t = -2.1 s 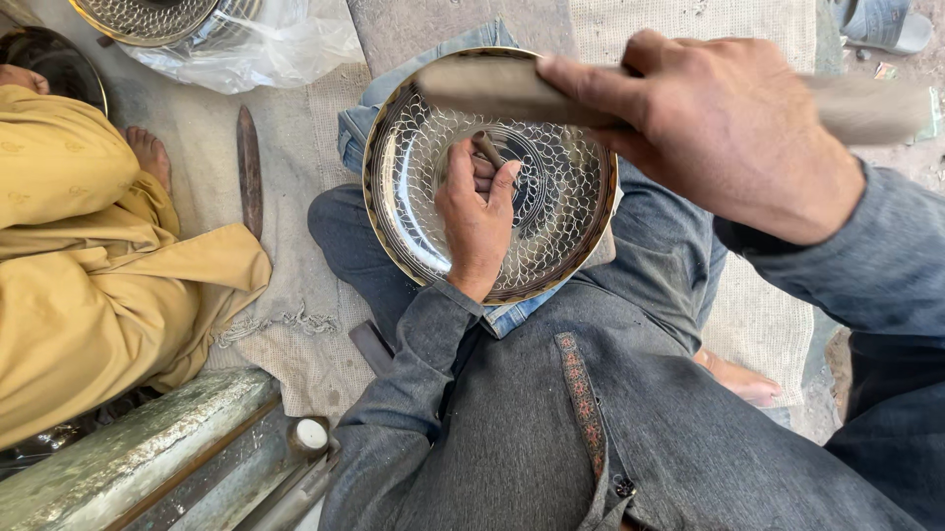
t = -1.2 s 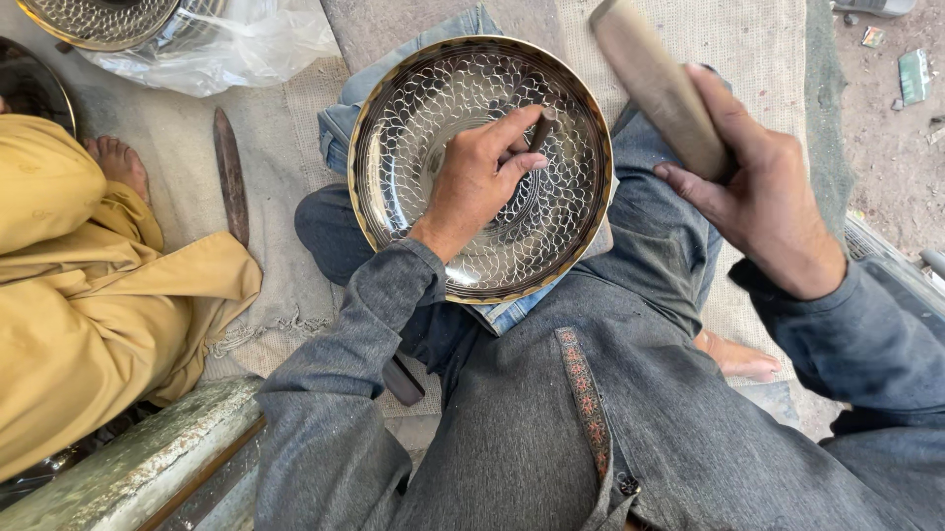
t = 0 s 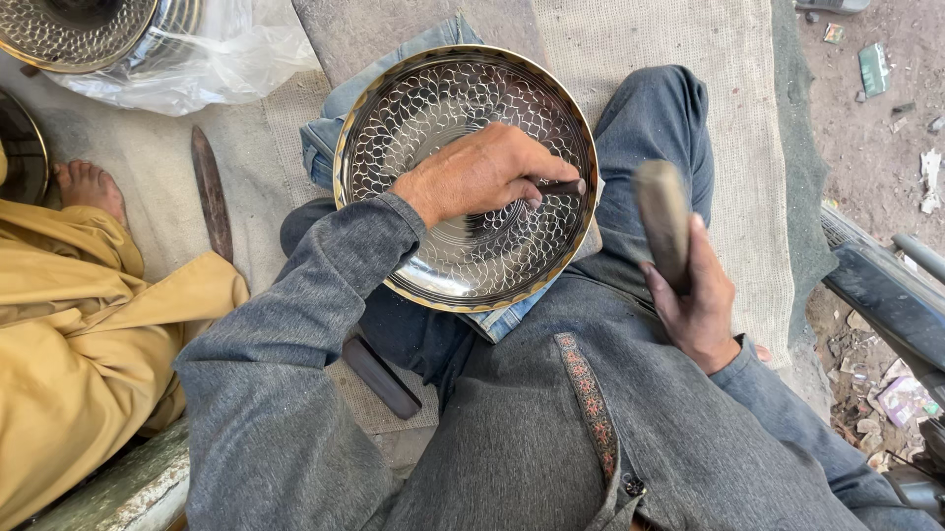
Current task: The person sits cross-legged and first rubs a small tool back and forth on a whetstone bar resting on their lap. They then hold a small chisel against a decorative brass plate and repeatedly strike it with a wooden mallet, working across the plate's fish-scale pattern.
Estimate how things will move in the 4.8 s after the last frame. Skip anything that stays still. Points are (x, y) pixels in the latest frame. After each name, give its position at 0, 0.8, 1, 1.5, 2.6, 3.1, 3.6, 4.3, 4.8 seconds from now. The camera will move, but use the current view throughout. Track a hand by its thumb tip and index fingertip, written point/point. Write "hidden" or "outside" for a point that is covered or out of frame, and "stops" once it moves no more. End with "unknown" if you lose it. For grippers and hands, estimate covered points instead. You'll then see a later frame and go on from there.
wooden mallet stick: (673, 254) (675, 182) (662, 168) (648, 128) (660, 193) (675, 246) (652, 260) (671, 198) (668, 163)
small metal chisel: (558, 187) (536, 159) (527, 157) (509, 150) (530, 160) (550, 191) (551, 208) (531, 171) (484, 164)
left hand: (546, 196)/(576, 179) (535, 185)/(551, 144) (529, 184)/(540, 136) (518, 177)/(512, 130) (530, 190)/(539, 143) (538, 207)/(571, 179) (537, 209)/(575, 202) (525, 196)/(547, 159) (503, 183)/(492, 156)
right hand: (641, 268)/(691, 213) (635, 227)/(666, 145) (637, 210)/(657, 122) (628, 182)/(604, 92) (632, 228)/(664, 137) (632, 273)/(672, 215) (638, 276)/(672, 229) (632, 241)/(667, 160) (617, 187)/(598, 105)

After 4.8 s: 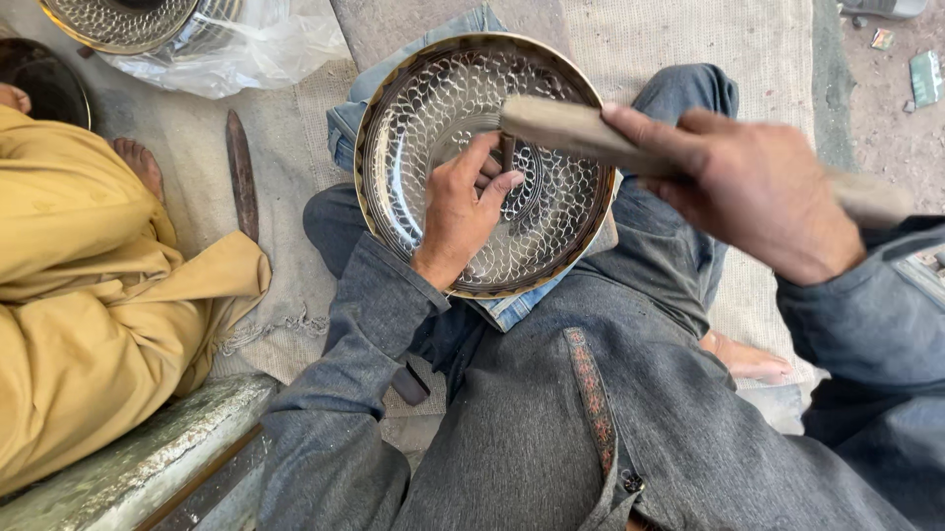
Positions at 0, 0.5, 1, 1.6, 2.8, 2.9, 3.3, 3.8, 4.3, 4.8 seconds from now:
wooden mallet stick: (694, 158) (669, 172) (690, 219) (693, 266) (630, 108) (641, 112) (663, 104) (673, 99) (695, 145) (684, 236)
small metal chisel: (506, 153) (531, 167) (556, 174) (561, 207) (463, 179) (476, 162) (486, 171) (495, 170) (535, 162) (567, 183)
left hand: (524, 173)/(515, 146) (536, 192)/(541, 150) (552, 195)/(572, 156) (551, 214)/(582, 199) (481, 191)/(462, 165) (496, 177)/(475, 149) (511, 180)/(479, 155) (518, 181)/(490, 154) (546, 187)/(539, 144) (559, 204)/(582, 163)
right hand: (640, 181)/(625, 96) (640, 211)/(652, 103) (642, 258)/(680, 182) (650, 278)/(692, 224) (606, 139)/(631, 64) (615, 145)/(638, 56) (618, 144)/(572, 66) (592, 133)/(536, 81) (666, 195)/(646, 103) (663, 257)/(699, 185)

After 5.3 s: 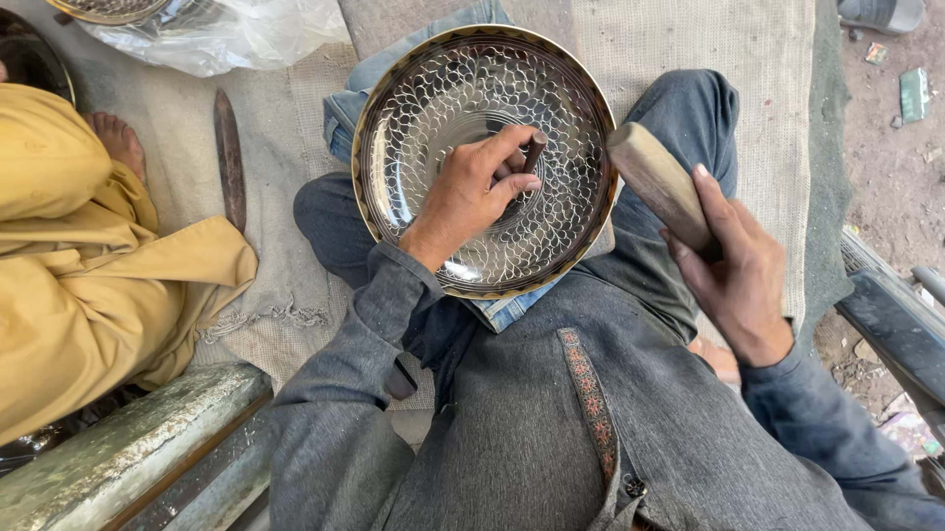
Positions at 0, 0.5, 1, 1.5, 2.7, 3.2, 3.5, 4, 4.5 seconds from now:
wooden mallet stick: (694, 221) (699, 152) (680, 93) (673, 80) (685, 261) (691, 225) (681, 215) (676, 152) (682, 119)
small metal chisel: (532, 156) (529, 157) (490, 165) (479, 179) (568, 205) (550, 174) (550, 174) (520, 165) (481, 177)
left hand: (542, 184)/(548, 137) (536, 181)/(533, 132) (512, 177)/(492, 152) (507, 185)/(477, 168) (558, 216)/(589, 194) (547, 199)/(568, 161) (547, 201)/(563, 162) (530, 191)/(527, 150) (505, 188)/(477, 163)
right hand: (668, 238)/(703, 166) (650, 178)/(643, 94) (609, 141)/(555, 83) (591, 135)/(518, 87) (652, 270)/(696, 214) (654, 247)/(711, 179) (648, 235)/(676, 158) (633, 191)/(631, 102) (600, 156)/(541, 93)

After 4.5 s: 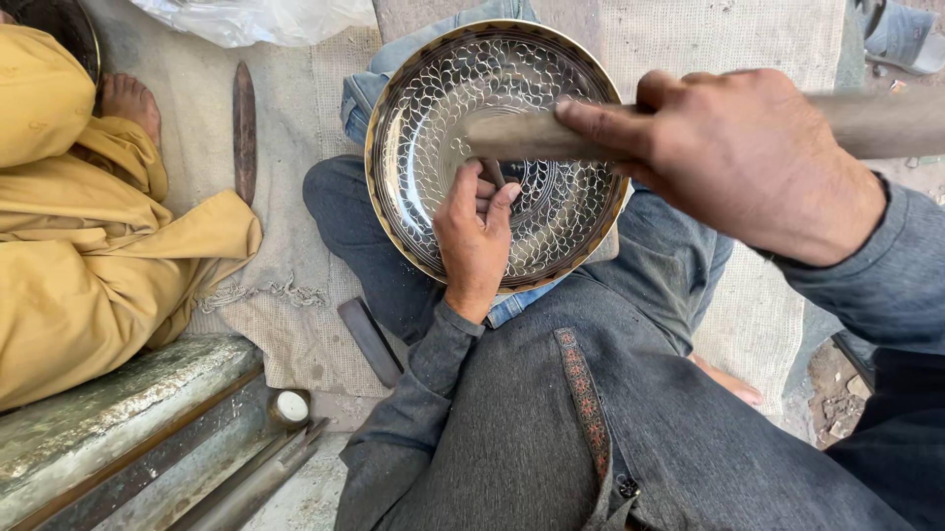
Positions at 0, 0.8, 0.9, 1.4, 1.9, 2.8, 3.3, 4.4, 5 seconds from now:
wooden mallet stick: (701, 130) (698, 212) (694, 230) (664, 282) (674, 262) (695, 190) (647, 112) (628, 93) (685, 108)
small metal chisel: (495, 173) (547, 173) (554, 183) (572, 217) (562, 191) (534, 167) (480, 174) (489, 217) (514, 153)
left hand: (517, 185)/(492, 158) (547, 195)/(557, 155) (551, 205)/(567, 165) (555, 229)/(591, 210) (550, 209)/(581, 180) (535, 192)/(540, 147) (501, 187)/(477, 166) (516, 222)/(499, 203) (532, 172)/(509, 132)
right hand: (616, 160)/(563, 91) (657, 243)/(666, 162) (661, 262)/(672, 188) (652, 292)/(690, 242) (644, 277)/(679, 219) (646, 209)/(652, 127) (591, 160)/(541, 80) (620, 129)/(644, 50) (633, 150)/(638, 41)

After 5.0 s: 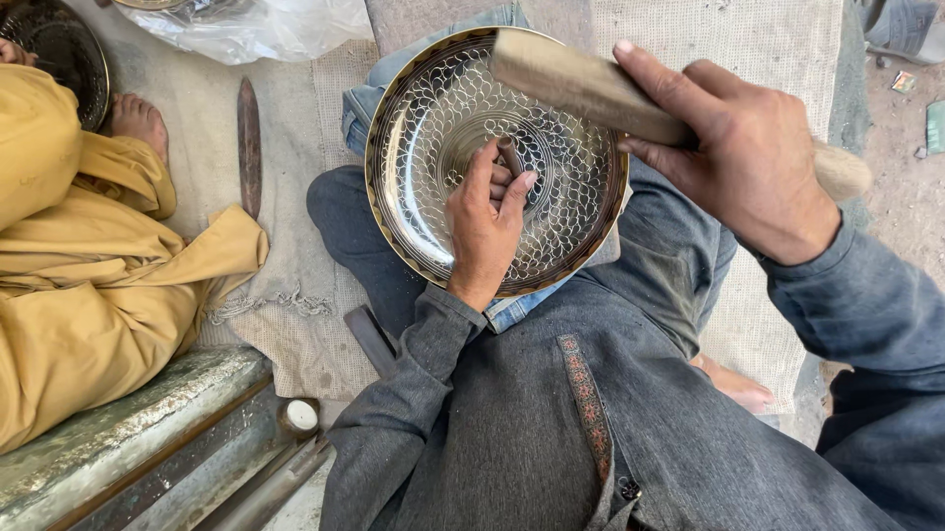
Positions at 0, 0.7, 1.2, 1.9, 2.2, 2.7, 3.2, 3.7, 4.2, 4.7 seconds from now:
wooden mallet stick: (676, 112) (706, 175) (686, 252) (698, 200) (704, 174) (721, 137) (680, 96) (709, 113) (703, 201) (663, 265)
small metal chisel: (512, 159) (556, 165) (580, 197) (562, 168) (558, 163) (525, 159) (491, 176) (503, 174) (554, 177) (574, 210)
left hand: (531, 177)/(507, 139) (559, 194)/(563, 146) (567, 213)/(603, 184) (560, 192)/(577, 148) (556, 188)/(567, 142) (538, 181)/(529, 142) (517, 186)/(493, 166) (524, 187)/(499, 156) (555, 199)/(563, 152) (565, 218)/(600, 196)
right hand: (627, 154)/(627, 48) (675, 222)/(681, 139) (662, 267)/(712, 206) (661, 229)/(706, 146) (661, 221)/(685, 139) (656, 173)/(637, 90) (600, 155)/(544, 98) (625, 168)/(570, 93) (659, 229)/(686, 139) (653, 285)/(699, 222)

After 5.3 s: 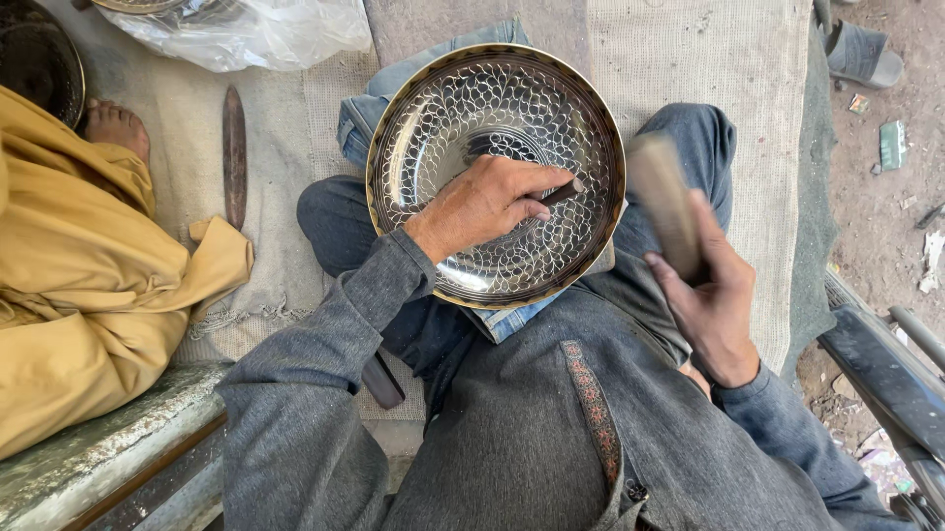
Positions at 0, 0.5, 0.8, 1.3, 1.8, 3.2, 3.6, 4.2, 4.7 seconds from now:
wooden mallet stick: (679, 236) (680, 196) (699, 167) (635, 132) (697, 180) (680, 259) (670, 238) (674, 158) (639, 149)
small metal chisel: (558, 195) (537, 184) (516, 177) (479, 193) (514, 181) (552, 205) (544, 196) (493, 181) (481, 188)
left hand: (550, 213)/(577, 178) (540, 208)/(548, 166) (527, 200)/(520, 167) (504, 202)/(479, 182) (527, 204)/(524, 166) (540, 222)/(570, 195) (538, 219)/(560, 184) (510, 204)/(496, 171) (500, 205)/(482, 179)
right hand: (647, 256)/(697, 185) (645, 237)/(656, 157) (638, 197)/(611, 121) (577, 173)/(527, 125) (643, 215)/(613, 137) (641, 279)/(700, 227) (636, 275)/(654, 211) (607, 194)/(575, 119) (595, 191)/(553, 107)

